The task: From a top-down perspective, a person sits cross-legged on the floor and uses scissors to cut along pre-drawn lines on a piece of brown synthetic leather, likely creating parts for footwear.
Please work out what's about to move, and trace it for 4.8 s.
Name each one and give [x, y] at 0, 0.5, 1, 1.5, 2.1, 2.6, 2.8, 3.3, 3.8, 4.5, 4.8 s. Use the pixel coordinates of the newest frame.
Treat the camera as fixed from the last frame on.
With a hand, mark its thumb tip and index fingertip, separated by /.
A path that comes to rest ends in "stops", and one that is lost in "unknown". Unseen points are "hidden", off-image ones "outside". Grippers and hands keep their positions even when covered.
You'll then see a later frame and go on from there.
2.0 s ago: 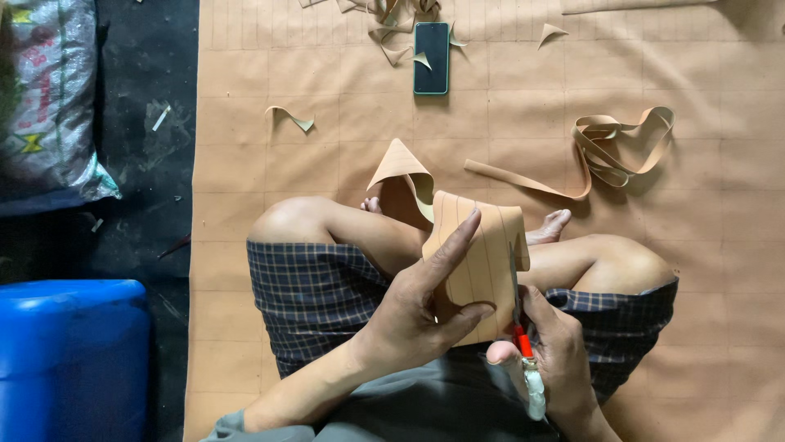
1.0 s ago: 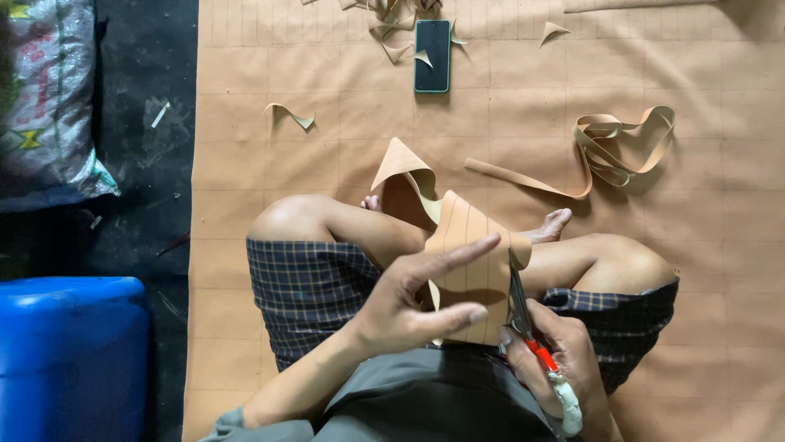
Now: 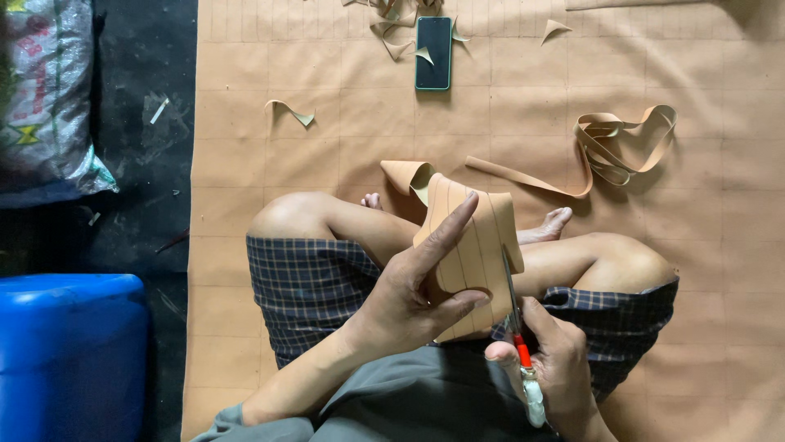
wide lined brown leather piece: [469, 250] [476, 255] [480, 260] [470, 261] [475, 251] [474, 250] [478, 254] [480, 261] [476, 265] [477, 271] [474, 272]
left hand: [487, 297]/[468, 200] [493, 313]/[477, 209] [500, 324]/[486, 218] [477, 278]/[467, 199] [487, 288]/[469, 207] [488, 296]/[469, 205] [491, 304]/[475, 210] [496, 316]/[480, 215] [493, 305]/[490, 222] [490, 296]/[477, 209] [490, 301]/[463, 200]
right hand: [494, 352]/[502, 323] [499, 346]/[497, 304] [497, 333]/[502, 296] [495, 334]/[488, 325] [498, 354]/[497, 294] [496, 357]/[499, 300] [501, 351]/[498, 291] [505, 352]/[501, 298] [500, 327]/[498, 327] [496, 354]/[495, 301] [489, 355]/[497, 306]

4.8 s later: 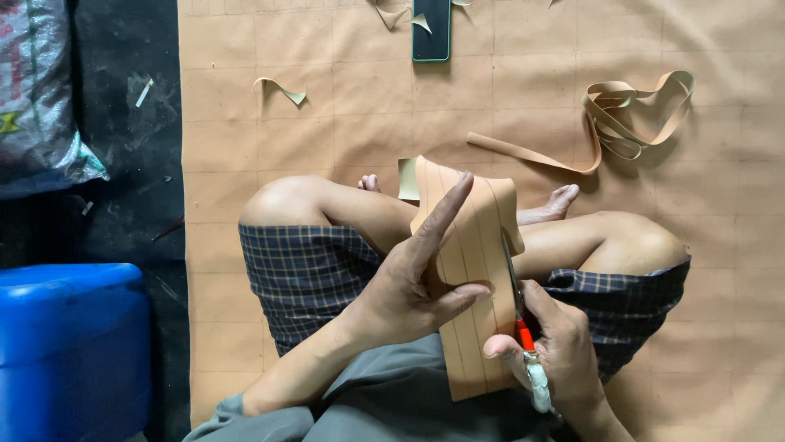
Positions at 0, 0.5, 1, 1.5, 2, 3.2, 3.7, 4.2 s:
red and white handled scissors: [522, 328] [524, 322] [513, 296] [509, 288] [511, 291] [507, 284] [510, 282] [512, 296]
wide lined brown leather piece: [471, 264] [473, 268] [466, 266] [466, 264] [465, 264] [466, 263] [465, 255] [463, 242]
left hand: [488, 294]/[459, 186] [491, 302]/[469, 188] [484, 256]/[464, 160] [482, 264]/[457, 161] [480, 260]/[461, 169] [480, 265]/[457, 164] [483, 272]/[463, 174] [472, 246]/[466, 164]
right hand: [488, 348]/[497, 294] [496, 331]/[508, 305] [479, 311]/[494, 276] [478, 300]/[506, 292] [482, 275]/[513, 298] [481, 286]/[504, 289] [483, 267]/[501, 285] [475, 301]/[493, 276]

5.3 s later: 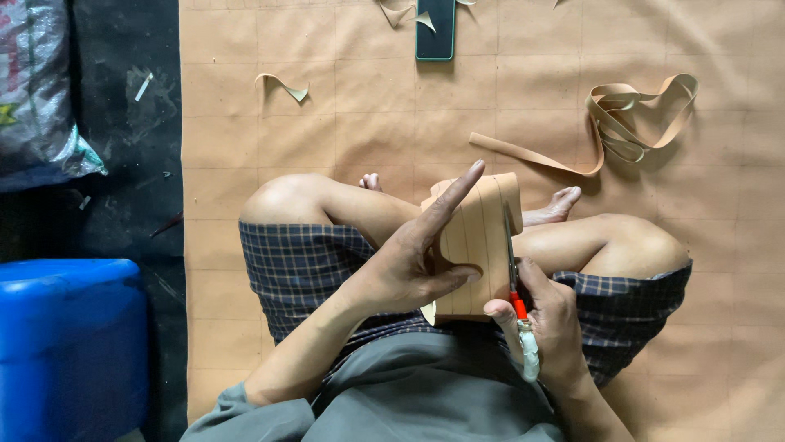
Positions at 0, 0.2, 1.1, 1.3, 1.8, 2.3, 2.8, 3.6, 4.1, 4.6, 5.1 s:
red and white handled scissors: [518, 302] [517, 302] [521, 313] [520, 309] [520, 309] [525, 309] [526, 319] [524, 312] [521, 315] [518, 310] [520, 309]
left hand: [480, 276]/[475, 171] [480, 278]/[475, 174] [489, 277]/[488, 183] [490, 282]/[490, 184] [491, 281]/[480, 175] [499, 295]/[483, 187] [480, 262]/[484, 182] [486, 280]/[478, 175] [487, 275]/[482, 187] [490, 277]/[482, 186] [492, 277]/[478, 180]
right hand: [489, 308]/[508, 297] [487, 311]/[505, 295] [488, 315]/[494, 276] [490, 320]/[498, 264] [493, 317]/[507, 299] [497, 299]/[505, 285] [492, 309]/[499, 302] [493, 326]/[505, 287] [494, 321]/[499, 282] [489, 322]/[498, 262] [493, 318]/[503, 289]

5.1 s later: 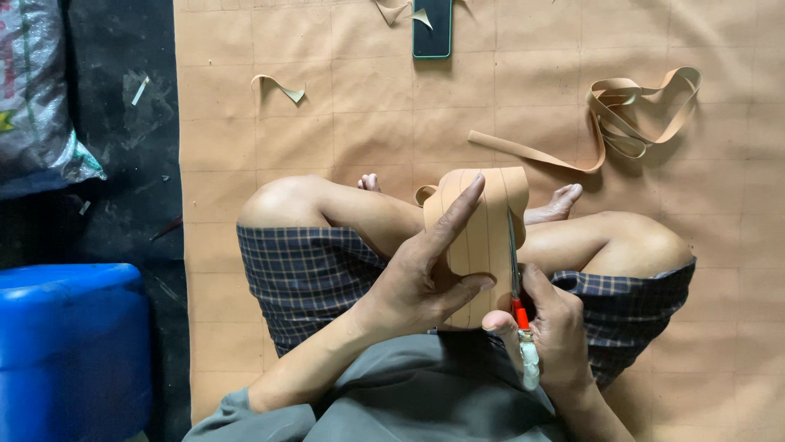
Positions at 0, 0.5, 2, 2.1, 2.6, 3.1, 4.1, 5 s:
red and white handled scissors: [519, 311] [531, 311] [522, 315] [522, 316] [512, 320] [520, 310] [530, 296] [546, 264]
wide lined brown leather piece: [476, 246] [484, 253] [476, 262] [476, 262] [468, 254] [479, 269] [486, 291] [460, 270]
left hand: [490, 279]/[474, 182] [498, 293]/[491, 197] [481, 285]/[485, 191] [479, 287]/[484, 190] [487, 277]/[485, 191] [493, 287]/[487, 197] [501, 301]/[506, 219] [476, 279]/[452, 187]
right hand: [491, 321]/[503, 290] [501, 287]/[510, 292] [489, 336]/[500, 282] [491, 333]/[502, 286] [485, 328]/[493, 282] [494, 323]/[501, 270] [496, 312]/[512, 267] [520, 280]/[501, 245]

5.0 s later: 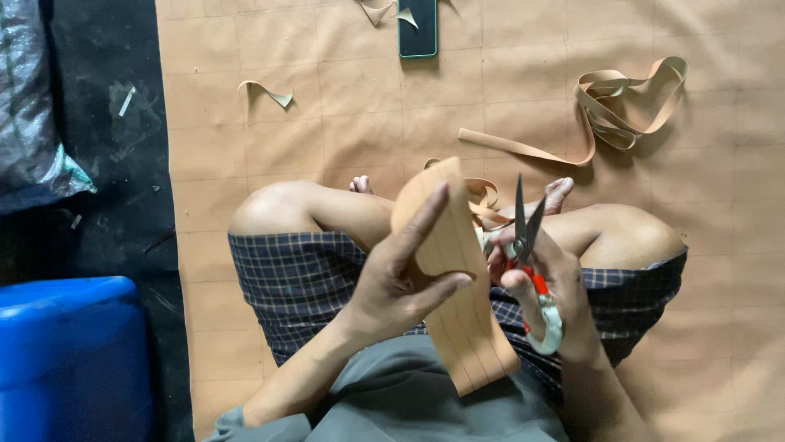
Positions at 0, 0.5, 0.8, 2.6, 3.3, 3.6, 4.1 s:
red and white handled scissors: [529, 269] [493, 132] [504, 122] [504, 122] [504, 122] [504, 122] [491, 129]
wide lined brown leather piece: [450, 273] [406, 264] [399, 236] [411, 228] stops
long thin brown leather strip: [611, 109] [611, 109] [611, 109] outside [643, 40] [650, 37] [643, 64]
long thin brown leather strip: [478, 200] [478, 200] [462, 166] hidden hidden hidden hidden
left hand: [467, 281]/[439, 190] [393, 244]/[331, 159] [383, 217]/[320, 137] [393, 183]/[350, 122] [395, 181]/[353, 122] [397, 181]/[358, 123] [398, 186]/[352, 121]
right hand: [512, 280]/[493, 244] [498, 140]/[486, 122] [445, 200]/[454, 154] outside [591, 106]/[621, 67] [600, 110]/[615, 75] [511, 170]/[496, 137]

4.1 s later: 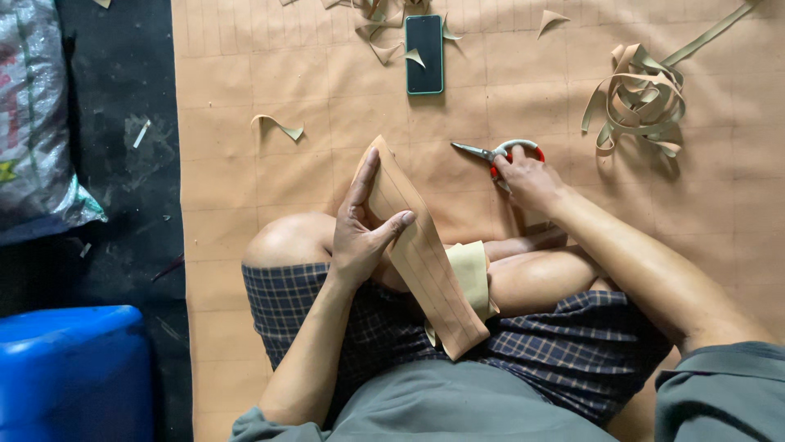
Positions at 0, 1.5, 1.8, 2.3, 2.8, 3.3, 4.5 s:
red and white handled scissors: [500, 160] [553, 212] [489, 270] [545, 211] [691, 141] [546, 329] [551, 313]
wide lined brown leather piece: [422, 255] [431, 249] [437, 200] [446, 212] [519, 194] [399, 212] [448, 196]
left hand: [412, 215]/[368, 152] [424, 199]/[391, 138] [435, 97]/[393, 38] [444, 125]/[434, 73] [502, 339]/[524, 291] [419, 28]/[425, 25] [449, 126]/[427, 102]
right hand: [517, 194]/[502, 163] [580, 202]/[536, 163] [475, 276]/[479, 220] [511, 169]/[526, 161] [583, 71]/[675, 80] [468, 304]/[501, 278] [480, 293]/[487, 254]

